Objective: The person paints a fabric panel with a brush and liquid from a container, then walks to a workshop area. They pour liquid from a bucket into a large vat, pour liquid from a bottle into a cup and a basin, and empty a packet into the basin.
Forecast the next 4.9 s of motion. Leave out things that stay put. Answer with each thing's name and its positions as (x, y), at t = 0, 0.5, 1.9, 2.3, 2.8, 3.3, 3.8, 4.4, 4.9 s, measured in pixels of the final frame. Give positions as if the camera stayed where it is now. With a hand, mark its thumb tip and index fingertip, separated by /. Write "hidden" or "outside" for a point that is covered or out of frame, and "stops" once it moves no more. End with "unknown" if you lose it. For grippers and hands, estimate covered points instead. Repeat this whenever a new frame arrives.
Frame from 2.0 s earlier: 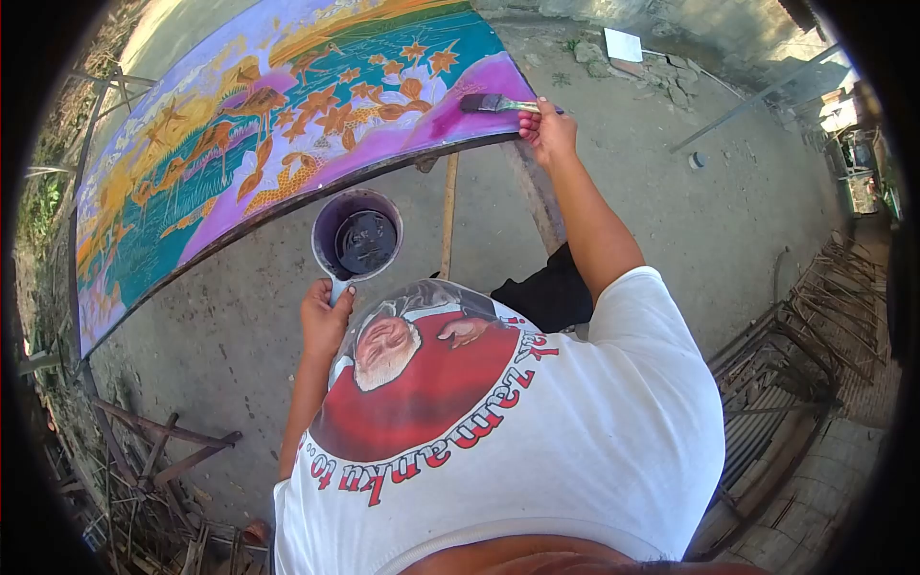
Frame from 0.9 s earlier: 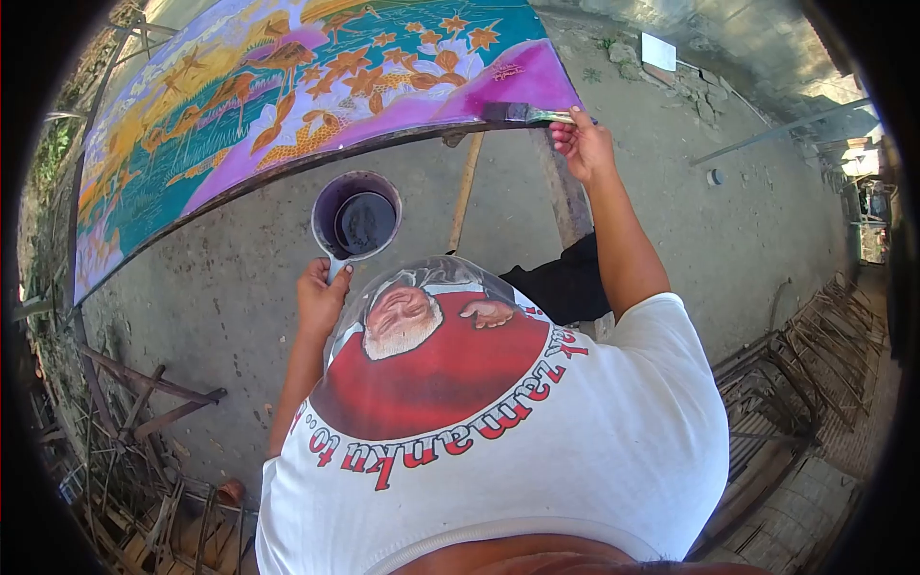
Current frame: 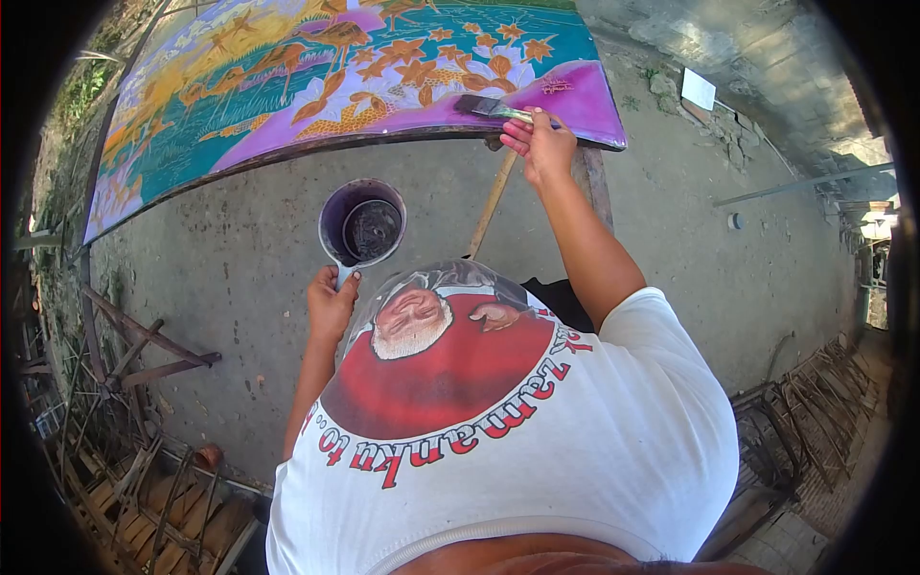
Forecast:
purple-stained plastic dipper with handle: (362, 224) (367, 217) (271, 275) (261, 281) (256, 273) (263, 252) (245, 254) (237, 282) (249, 256)
flat paintbrush with purple-tipped handle: (503, 111) (475, 128) (265, 149) (229, 164) (288, 118) (249, 177) (264, 234) (251, 258) (267, 232)
left hand: (357, 271)/(349, 273) (354, 262)/(347, 265) (278, 316)/(276, 319) (268, 319)/(266, 321) (261, 311)/(259, 313) (266, 292)/(264, 294) (252, 295)/(250, 298) (247, 319)/(246, 322) (253, 295)/(251, 297)
right hand: (536, 106)/(525, 107) (512, 117)/(500, 123) (277, 124)/(279, 134) (233, 140)/(236, 149) (302, 95)/(306, 107) (263, 145)/(265, 159) (237, 172)/(249, 163) (247, 146)/(267, 125) (294, 140)/(313, 127)

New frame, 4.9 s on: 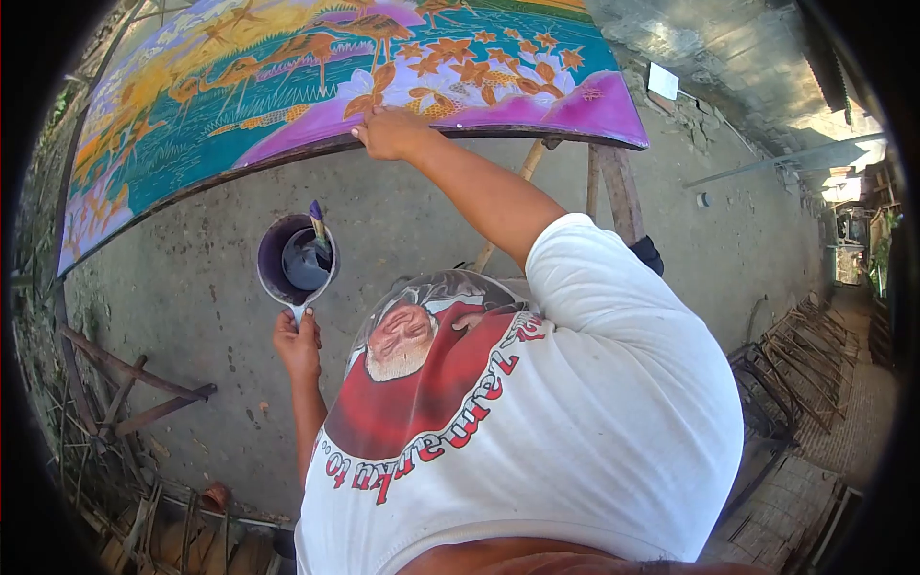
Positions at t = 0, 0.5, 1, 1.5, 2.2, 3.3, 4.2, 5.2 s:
purple-stained plastic dipper with handle: (298, 260) (336, 232) (366, 232) (401, 227) (423, 204) (392, 258) (268, 360) (226, 334)
flat paintbrush with purple-tipped handle: (319, 231) (364, 210) (391, 205) (423, 203) (453, 189) (411, 227) (273, 329) (220, 303)
left hand: (308, 305)/(303, 309) (340, 278)/(333, 281) (371, 280)/(364, 283) (402, 275)/(396, 279) (418, 251)/(409, 253) (407, 305)/(401, 309) (294, 394)/(294, 398) (253, 357)/(256, 367)
right hand: (355, 128)/(369, 117) (510, 109)/(518, 101) (579, 105)/(582, 91) (610, 83)/(618, 69) (614, 140)/(632, 123) (510, 138)/(508, 114) (292, 150)/(307, 135) (282, 72)/(289, 58)

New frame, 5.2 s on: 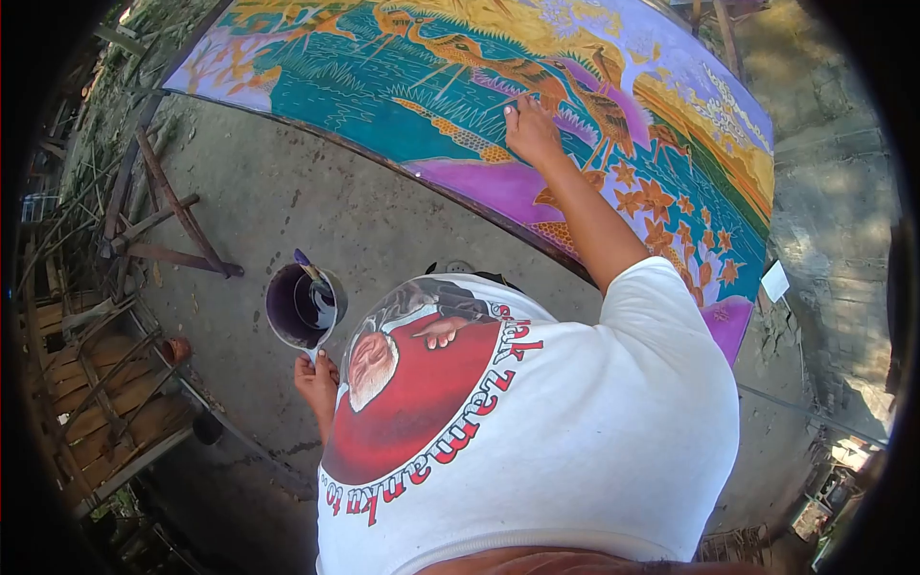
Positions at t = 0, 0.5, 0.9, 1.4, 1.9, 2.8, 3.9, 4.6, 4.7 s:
purple-stained plastic dipper with handle: (305, 308) (317, 269) (309, 260) (309, 308) (283, 343) (205, 264) (177, 144) (159, 132) (153, 135)
flat paintbrush with purple-tipped handle: (315, 276) (333, 243) (327, 229) (316, 275) (279, 334) (190, 266) (172, 133) (178, 82) (182, 82)
left hand: (319, 346)/(316, 354) (324, 311)/(320, 320) (317, 303)/(314, 308) (328, 346)/(326, 352) (301, 376)/(299, 380) (215, 294)/(216, 300) (171, 173)/(172, 175) (152, 156)/(153, 159) (147, 159)/(147, 163)
right hand: (508, 105)/(521, 91) (548, 131)/(572, 119) (553, 133)/(579, 125) (329, 157)/(321, 144) (264, 328)/(260, 313) (198, 258)/(188, 259) (178, 114)/(179, 119) (185, 71)/(187, 74) (190, 71)/(190, 75)

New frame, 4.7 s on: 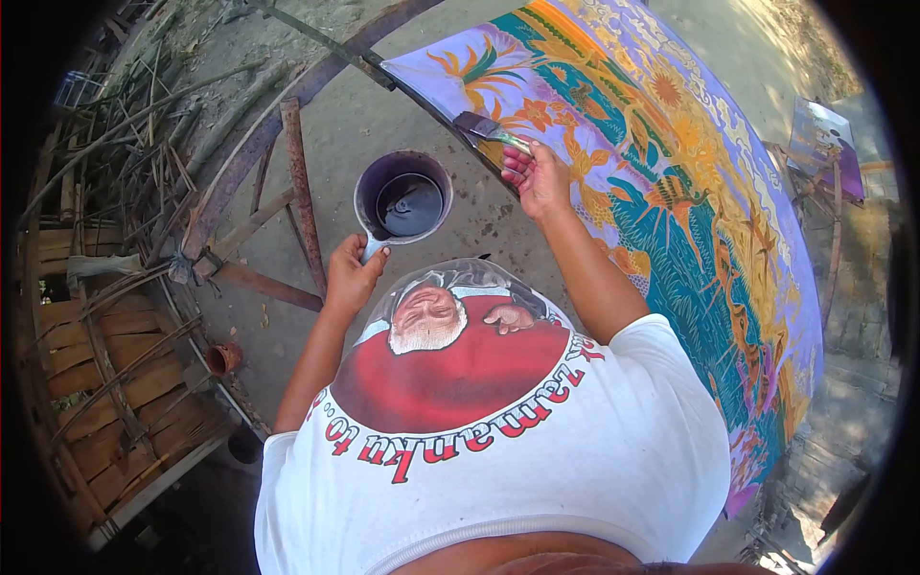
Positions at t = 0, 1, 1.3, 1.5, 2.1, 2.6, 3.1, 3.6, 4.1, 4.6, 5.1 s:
purple-stained plastic dipper with handle: (402, 198) (344, 151) (336, 147) (336, 147) (359, 142) (372, 154) (372, 155) (383, 149) (385, 157) stops
flat paintbrush with purple-tipped handle: (499, 135) (430, 87) (426, 85) (472, 116) (500, 139) (481, 132) (547, 209) (529, 170) (533, 194) (535, 193) (519, 174)
left hand: (385, 248)/(377, 249) (323, 190)/(318, 193) (316, 184)/(312, 186) (315, 184)/(312, 187) (334, 176)/(330, 176) (343, 187)/(339, 187) (342, 185)/(338, 185) (350, 178)/(345, 178) (354, 184)/(349, 184) stops
right hand: (533, 139)/(521, 138) (455, 81)/(445, 86) (454, 79)/(446, 85) (504, 116)/(493, 119) (534, 149)/(523, 150) (513, 139)/(501, 139) (582, 227)/(570, 218) (560, 182)/(548, 178) (564, 207)/(551, 203) (569, 207)/(556, 203) (555, 184)/(542, 184)

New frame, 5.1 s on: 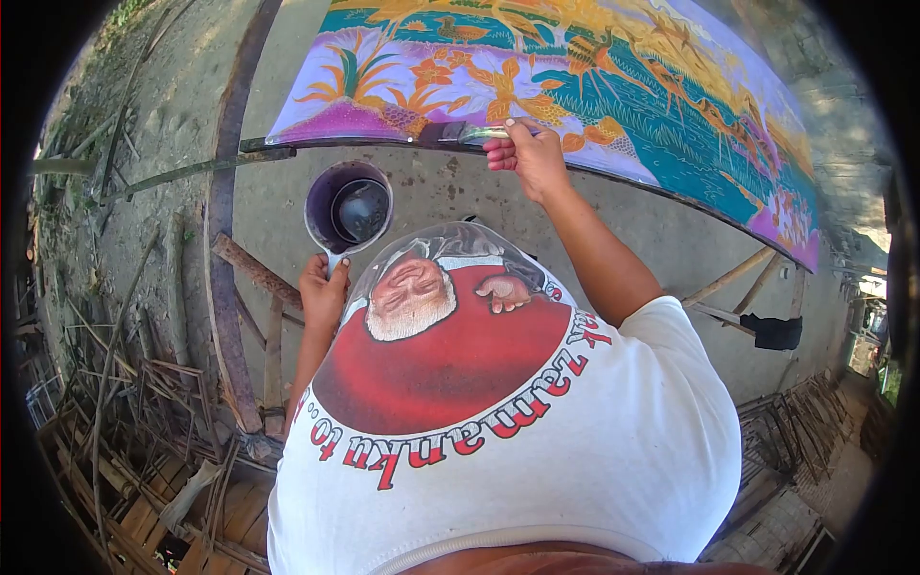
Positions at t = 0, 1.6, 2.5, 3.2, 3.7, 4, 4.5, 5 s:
purple-stained plastic dipper with handle: (349, 210) hidden (329, 232) (327, 236) (326, 242) (323, 247) (318, 257) (310, 261)
flat paintbrush with purple-tipped handle: (471, 134) (465, 92) (432, 76) (407, 76) (406, 71) (398, 73) (392, 52) (394, 57)
right hand: (509, 120)/(496, 127) (490, 73)/(481, 82) (450, 55)/(442, 65) (428, 52)/(421, 62) (424, 45)/(419, 55) (421, 44)/(415, 55) (407, 33)/(402, 42) (424, 33)/(412, 43)

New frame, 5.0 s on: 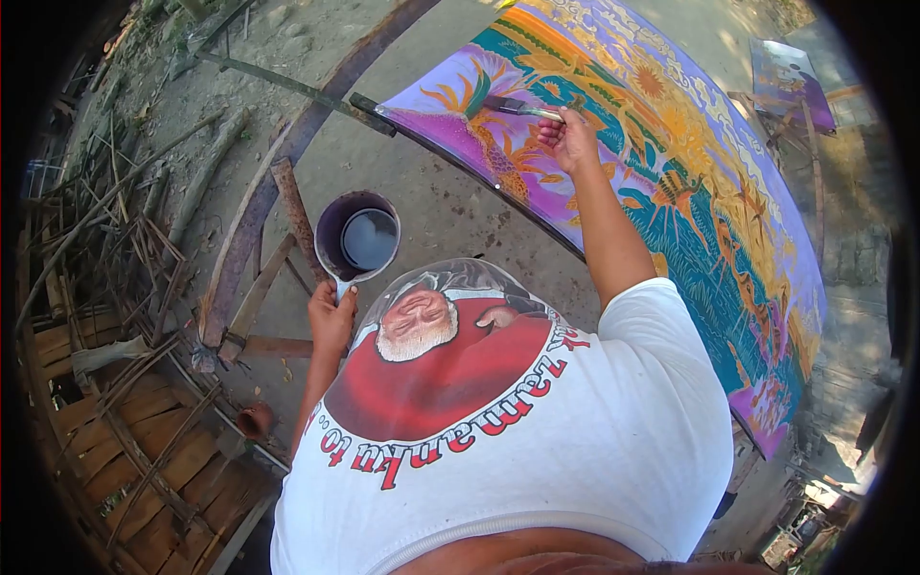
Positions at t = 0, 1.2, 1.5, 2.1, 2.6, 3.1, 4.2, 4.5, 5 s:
purple-stained plastic dipper with handle: (358, 237) (371, 227) (371, 223) (372, 220) (368, 226) (396, 241) (526, 372) (534, 368) (524, 419)
flat paintbrush with purple-tipped handle: (526, 109) (401, 232) (401, 229) (393, 226) (390, 235) (419, 259) (531, 399) (532, 396) (511, 442)
left hand: (353, 282)/(346, 287) (357, 269)/(350, 273) (356, 266)/(348, 270) (351, 259)/(343, 262) (342, 260)/(335, 259) (365, 272)/(359, 270) (484, 377)/(479, 368) (495, 364)/(491, 355) (496, 403)/(498, 390)
right hand: (562, 104)/(547, 106) (493, 143)/(516, 137) (544, 172)/(569, 164) (446, 160)/(468, 145) (595, 296)/(618, 282) (530, 345)/(541, 334) (542, 438)/(563, 423) (475, 480)/(480, 480) (418, 499)/(417, 496)

